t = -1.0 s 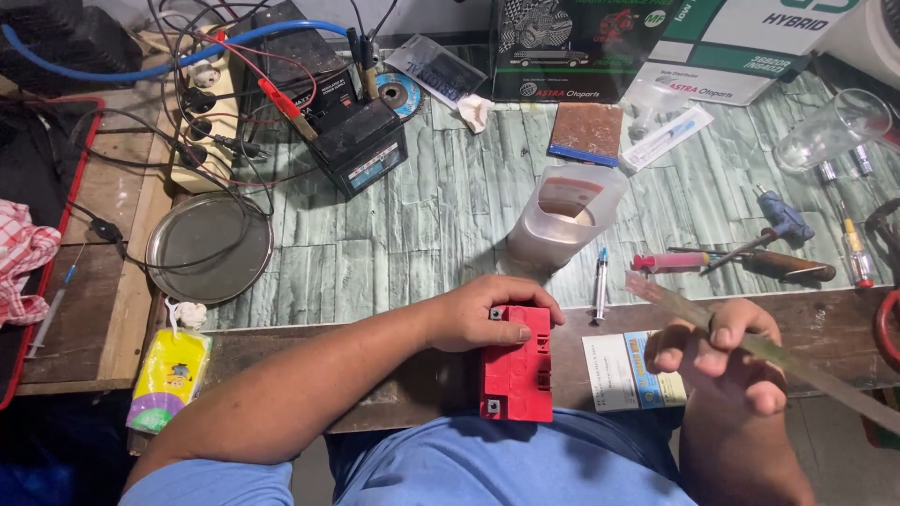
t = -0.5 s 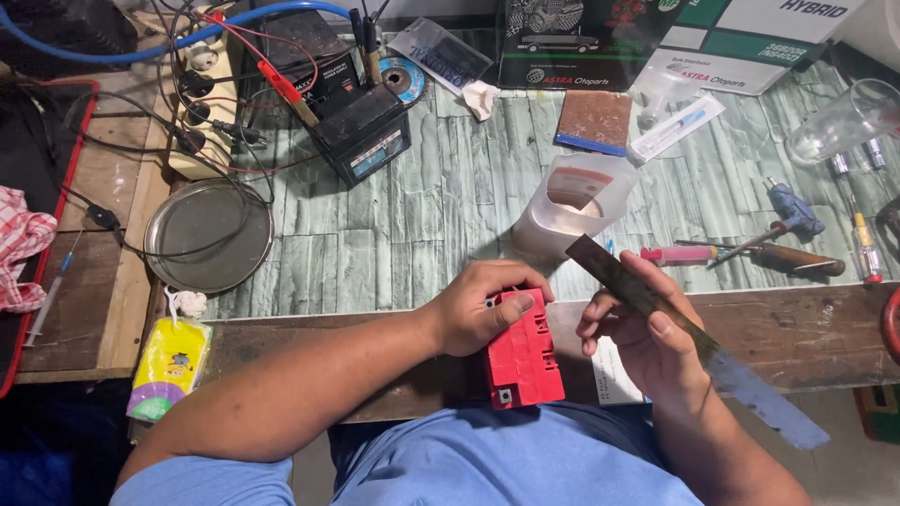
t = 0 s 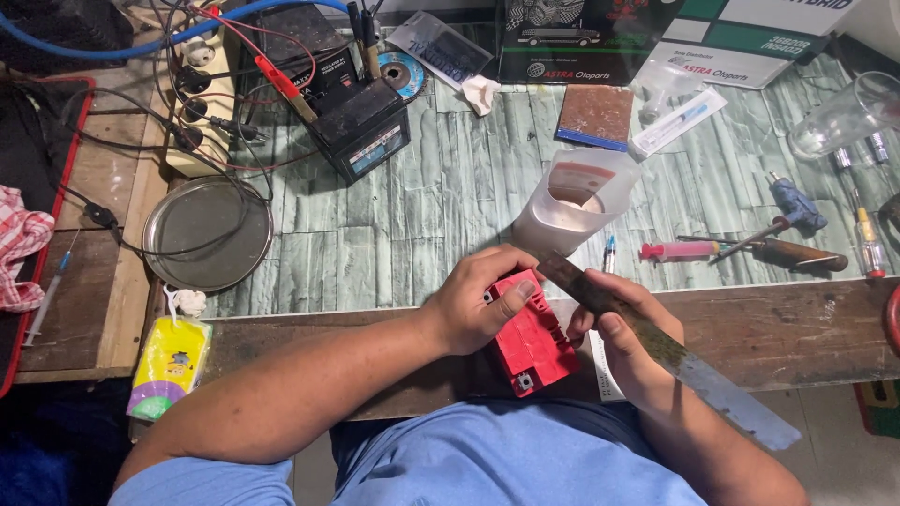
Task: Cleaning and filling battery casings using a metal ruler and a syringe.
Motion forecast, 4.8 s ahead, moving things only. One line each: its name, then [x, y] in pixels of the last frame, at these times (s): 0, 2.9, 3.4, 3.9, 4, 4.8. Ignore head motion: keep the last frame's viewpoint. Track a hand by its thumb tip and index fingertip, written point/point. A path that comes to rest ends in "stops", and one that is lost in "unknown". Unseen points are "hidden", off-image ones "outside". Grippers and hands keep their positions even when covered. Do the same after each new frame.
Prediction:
long metal ruler: [664, 349] [675, 356] [679, 350] [679, 352] [679, 355] [678, 361]
left hand: [533, 286]/[541, 277] outside unknown
right hand: [605, 318]/[590, 276] [591, 326]/[568, 311] [594, 319]/[570, 306] [594, 320]/[569, 308] [596, 323]/[570, 310] [595, 322]/[577, 306]

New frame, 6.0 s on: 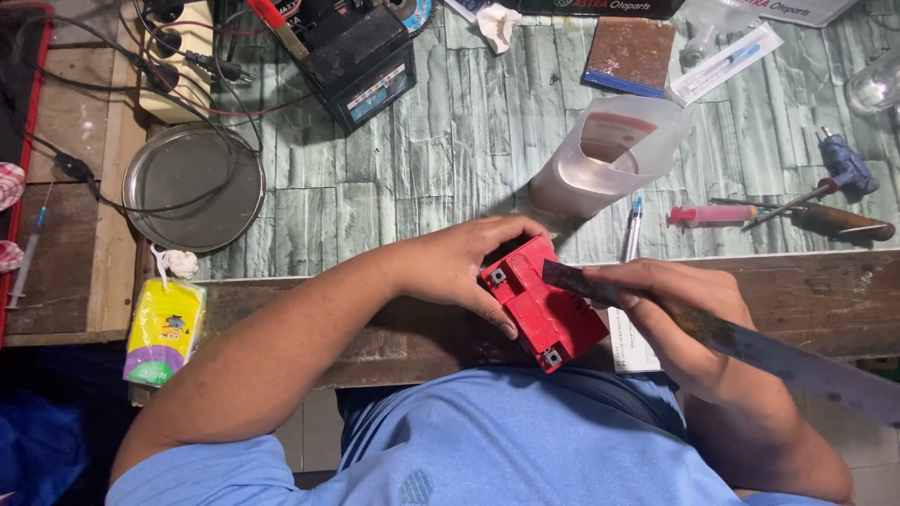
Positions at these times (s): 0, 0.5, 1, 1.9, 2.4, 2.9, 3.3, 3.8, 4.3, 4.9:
long metal ruler: [720, 336] [719, 300] [694, 276] [688, 276] [680, 277] [693, 283] [681, 281] [688, 276] [726, 328] [721, 262]
left hand: [510, 335]/[548, 253] [510, 339]/[547, 254] [511, 337]/[549, 252] [539, 296]/[560, 258] [545, 293]/[557, 258] [547, 288]/[556, 258] [548, 285]/[556, 257] [544, 287]/[551, 250] [547, 270]/[559, 244] [537, 241]/[556, 243]
right hand: [619, 291]/[589, 279] [622, 274]/[591, 263] [618, 270]/[583, 258] [604, 257]/[623, 287] [602, 254]/[615, 283] [576, 261]/[598, 297] [576, 262]/[592, 290] [576, 270]/[587, 304] [602, 284]/[619, 324] [587, 265]/[610, 299]

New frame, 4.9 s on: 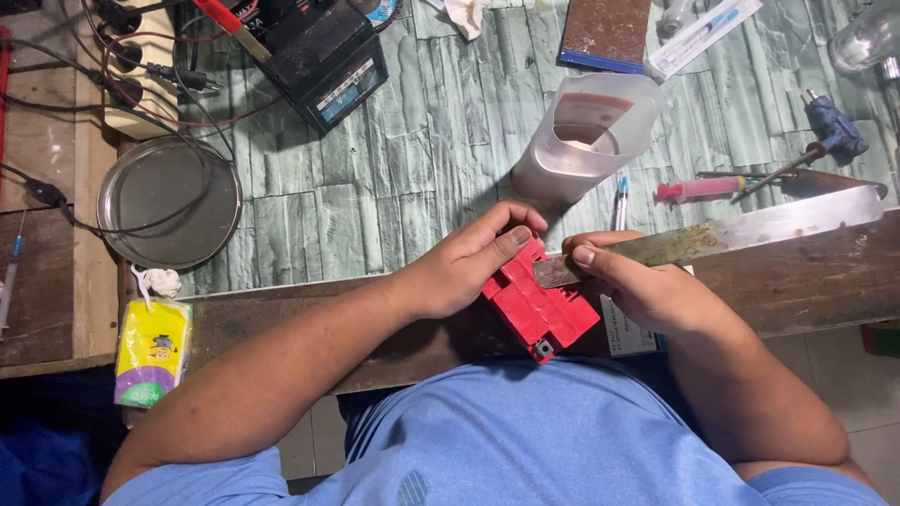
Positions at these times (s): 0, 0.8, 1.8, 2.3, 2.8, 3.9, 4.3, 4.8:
long metal ruler: [707, 239] [726, 197] [733, 195] [732, 200] [729, 227] [726, 309] [722, 289] [754, 309]
left hand: [520, 232]/[541, 232] [515, 203]/[548, 223] [520, 204]/[553, 225] [518, 203]/[548, 230] [542, 281]/[548, 235] [522, 219]/[546, 226] [521, 218]/[547, 228] [511, 292]/[508, 246]
right hand: [573, 253]/[598, 285] [563, 243]/[588, 289] [562, 243]/[564, 283] [552, 234]/[565, 293] [575, 253]/[575, 277] [584, 265]/[551, 264] [589, 262]/[570, 253] [631, 274]/[641, 260]

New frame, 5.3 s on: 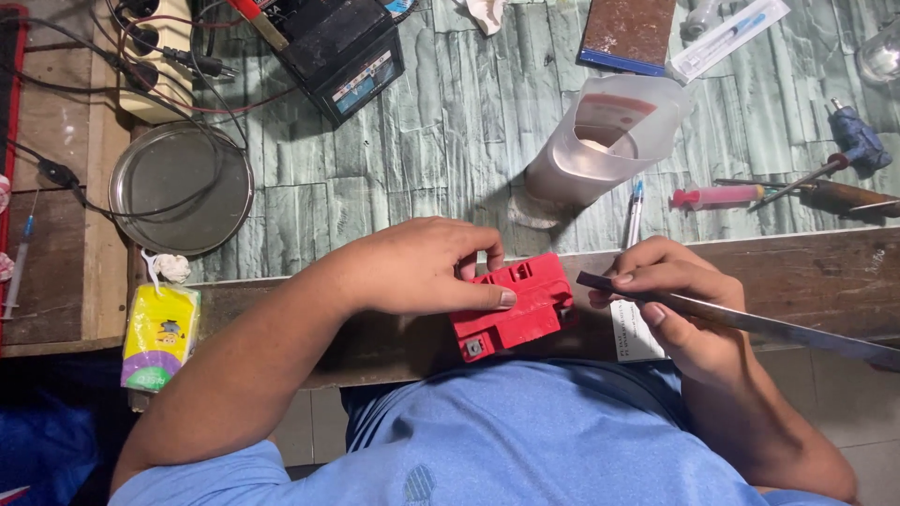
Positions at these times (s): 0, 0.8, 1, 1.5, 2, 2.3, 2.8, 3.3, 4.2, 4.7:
small red-topped battery: [509, 306] [510, 309] [508, 309] [508, 309] [508, 309] [508, 309] [509, 307] [516, 309] [537, 318] [515, 325]
long metal ruler: [738, 319] [705, 384] [705, 371] [706, 359] [710, 352] [702, 353] [701, 377] [704, 318] [735, 300] [749, 269]
left hand: [508, 300]/[490, 275] [515, 301]/[532, 261] [514, 300]/[532, 262] [506, 301]/[539, 263] [513, 304]/[534, 263] [513, 302]/[536, 263] [468, 382]/[560, 238] [480, 382]/[548, 250] [522, 396]/[572, 251] [472, 393]/[546, 259]
right hand: [646, 310]/[620, 287] [574, 363]/[556, 359] [577, 359]/[555, 353] [591, 355]/[557, 340] [575, 346]/[556, 341] [570, 335]/[550, 333] [581, 354]/[557, 344] [702, 314]/[675, 286] [700, 339]/[665, 255] [731, 286]/[691, 224]

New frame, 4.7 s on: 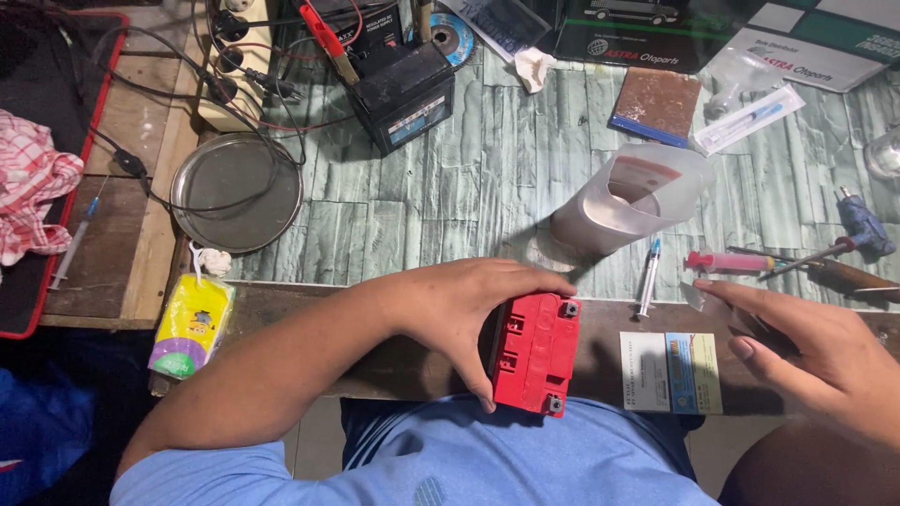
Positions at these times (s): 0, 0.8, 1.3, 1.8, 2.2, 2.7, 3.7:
small red-topped battery: [536, 353] [541, 333] stops
long metal ruler: [759, 330] [777, 316] [701, 321] [735, 344] stops
left hand: [488, 413]/[571, 295] [498, 390]/[569, 265] [502, 391]/[566, 269] [550, 334]/[567, 285] [551, 319]/[567, 281] [553, 301]/[565, 282] [554, 297]/[558, 273]
right hand: [741, 345]/[706, 282] [844, 335]/[815, 344] [649, 341]/[621, 285] [673, 351]/[626, 312] [680, 360]/[632, 308] [679, 359]/[630, 314] [678, 359]/[626, 308]

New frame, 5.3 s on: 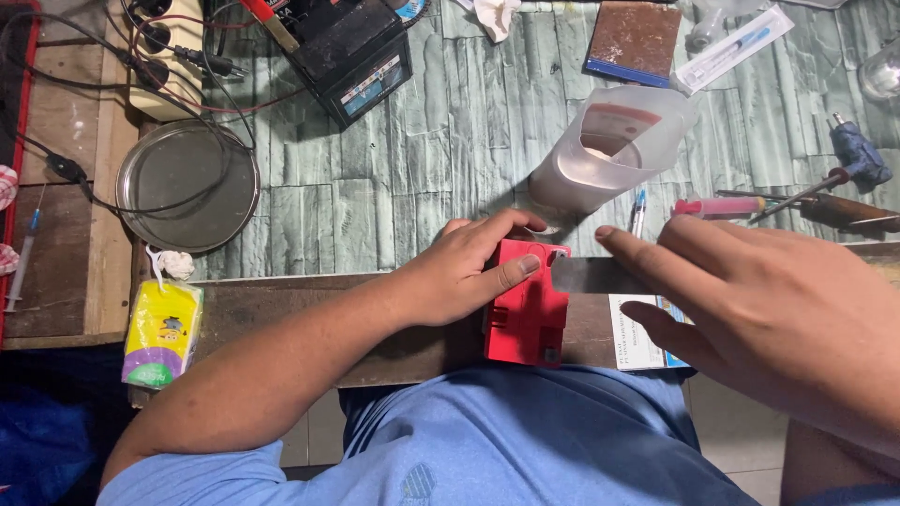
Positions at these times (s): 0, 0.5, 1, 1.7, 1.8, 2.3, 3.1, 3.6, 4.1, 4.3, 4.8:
long metal ruler: [724, 281] [748, 252] [688, 227] [706, 226] [706, 226] [720, 224] [725, 241] [741, 245] [766, 259] [765, 259] [758, 276]
left hand: [533, 260]/[542, 231] [531, 254]/[542, 234] [531, 255]/[540, 227] [534, 253]/[539, 212] [535, 254]/[539, 210] [534, 255]/[539, 208] [537, 311]/[543, 241] [541, 335]/[555, 231] [542, 318]/[555, 254] [547, 322]/[559, 248] [549, 292]/[560, 288]
right hand: [643, 307]/[611, 233] [896, 159]/[864, 210] [742, 159]/[729, 192] [761, 163]/[746, 202] [760, 164]/[743, 201] [776, 164]/[757, 201] [787, 198]/[766, 212] [760, 199]/[767, 218] [672, 240]/[712, 252] [682, 241]/[711, 248] [622, 286]/[648, 289]

